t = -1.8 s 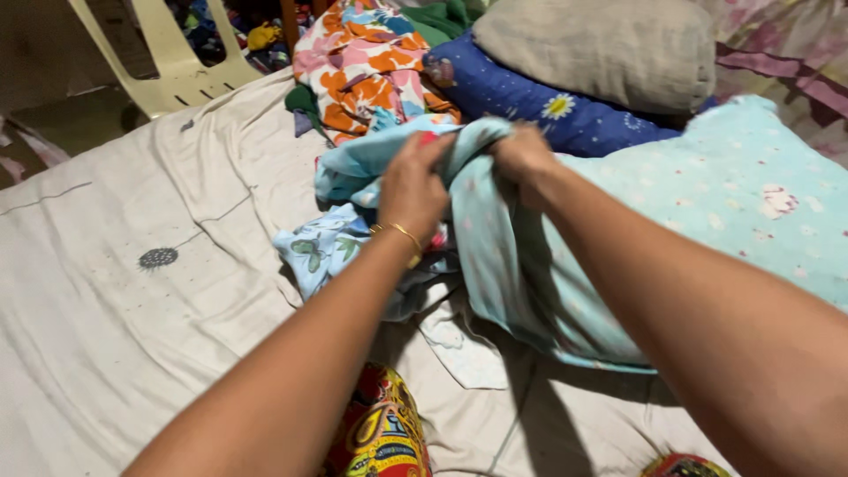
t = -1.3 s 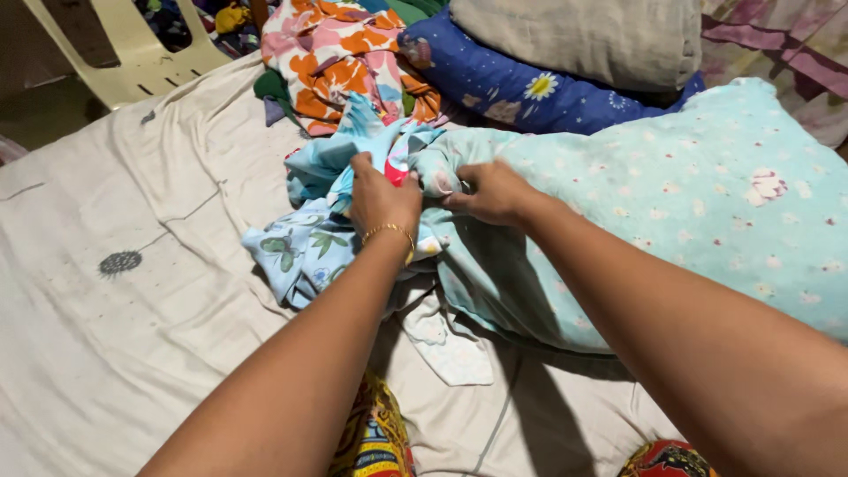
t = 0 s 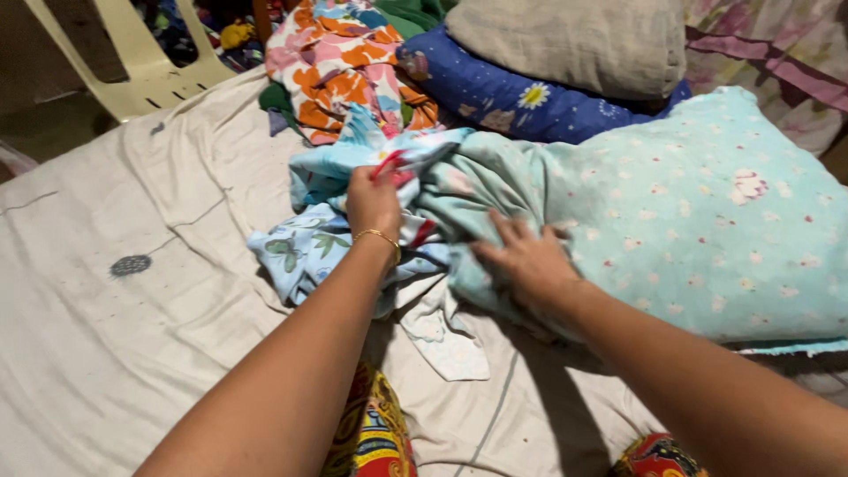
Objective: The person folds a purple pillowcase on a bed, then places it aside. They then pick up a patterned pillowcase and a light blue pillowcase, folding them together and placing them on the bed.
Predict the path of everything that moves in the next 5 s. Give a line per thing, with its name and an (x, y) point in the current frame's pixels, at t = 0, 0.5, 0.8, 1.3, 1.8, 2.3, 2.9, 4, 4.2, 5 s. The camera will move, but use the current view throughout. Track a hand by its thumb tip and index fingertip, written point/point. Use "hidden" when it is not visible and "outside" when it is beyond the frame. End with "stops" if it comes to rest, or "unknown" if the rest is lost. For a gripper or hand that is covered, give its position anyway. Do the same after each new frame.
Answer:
mint green patterned pillow: (643, 225) (639, 170) (614, 201) (608, 215) (612, 247) (601, 251) (602, 251) (596, 253) (589, 250) (534, 281)
light blue floral pillowcase: (347, 162) (352, 166) (335, 167) (367, 169) (370, 181) (359, 187) (354, 188) (383, 157) (373, 150) (367, 107)
left hand: (388, 174)/(383, 176) (411, 201)/(402, 195) (401, 153)/(392, 147) (429, 219)/(424, 193) (463, 197)/(439, 155) (419, 250)/(407, 221) (410, 215)/(392, 203) (409, 198)/(406, 180) (395, 181)/(389, 166) (422, 152)/(411, 115)
right hand: (505, 285)/(472, 244) (518, 82)/(510, 94) (438, 111)/(416, 130) (479, 168)/(483, 134) (477, 278)/(494, 207) (473, 243)/(489, 214) (460, 215)/(492, 194) (447, 229)/(455, 188) (444, 317)/(427, 230) (472, 82)/(473, 77)

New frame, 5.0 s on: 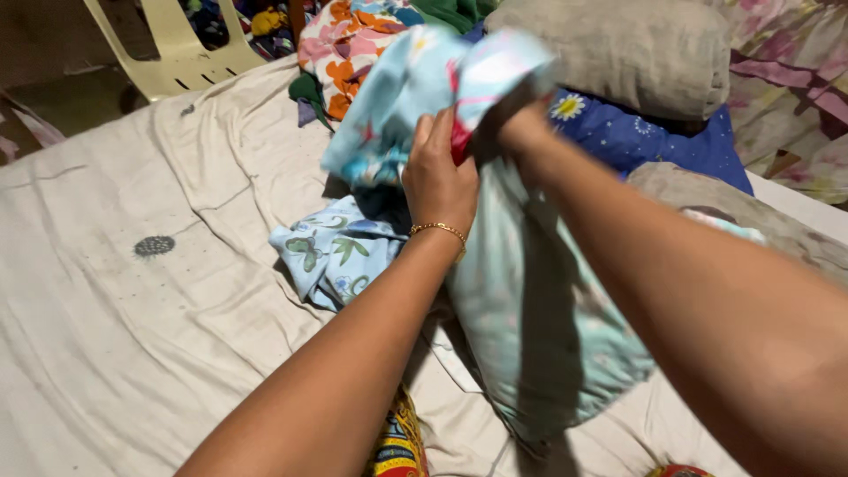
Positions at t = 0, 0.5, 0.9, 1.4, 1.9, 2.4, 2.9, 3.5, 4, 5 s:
mint green patterned pillow: (556, 291) (574, 281) (545, 294) (523, 241) (466, 168) (472, 189) (453, 208) (448, 206) (518, 231) (466, 263)
light blue floral pillowcase: (404, 106) (410, 159) (406, 161) (434, 78) (310, 126) (311, 147) (318, 146) (298, 137) (359, 134) (245, 212)
left hand: (459, 154)/(452, 117) (482, 236)/(477, 225) (461, 204)/(395, 178) (449, 114)/(444, 85) (351, 155)/(305, 145) (398, 209)/(334, 182) (392, 213)/(378, 202) (343, 146)/(282, 145) (482, 120)/(482, 110) (321, 120)/(260, 123)
right hand: (509, 88)/(510, 83) (534, 211)/(593, 170) (535, 236)/(596, 225) (547, 115)/(551, 93) (444, 229)/(456, 192) (539, 125)/(546, 90) (520, 192)/(549, 171) (493, 192)/(535, 158) (436, 232)/(428, 207) (417, 245)/(431, 165)

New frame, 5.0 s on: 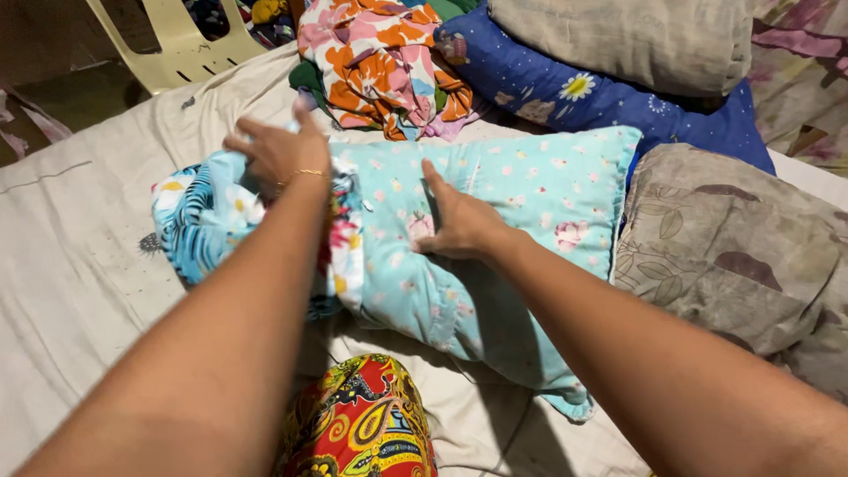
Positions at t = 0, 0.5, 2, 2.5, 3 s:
mint green patterned pillow: (470, 265) (488, 260) (541, 246) (516, 233) (494, 261)
light blue floral pillowcase: (238, 219) (269, 234) (322, 182) (304, 196) (315, 195)
left hand: (312, 118)/(249, 124) (350, 192)/(320, 190) (412, 138)/(407, 114) (424, 167)/(419, 150) (410, 218)/(371, 179)
right hand: (418, 246)/(431, 160) (418, 184)/(466, 146) (441, 267)/(431, 211) (444, 158)/(444, 154) (455, 209)/(453, 201)

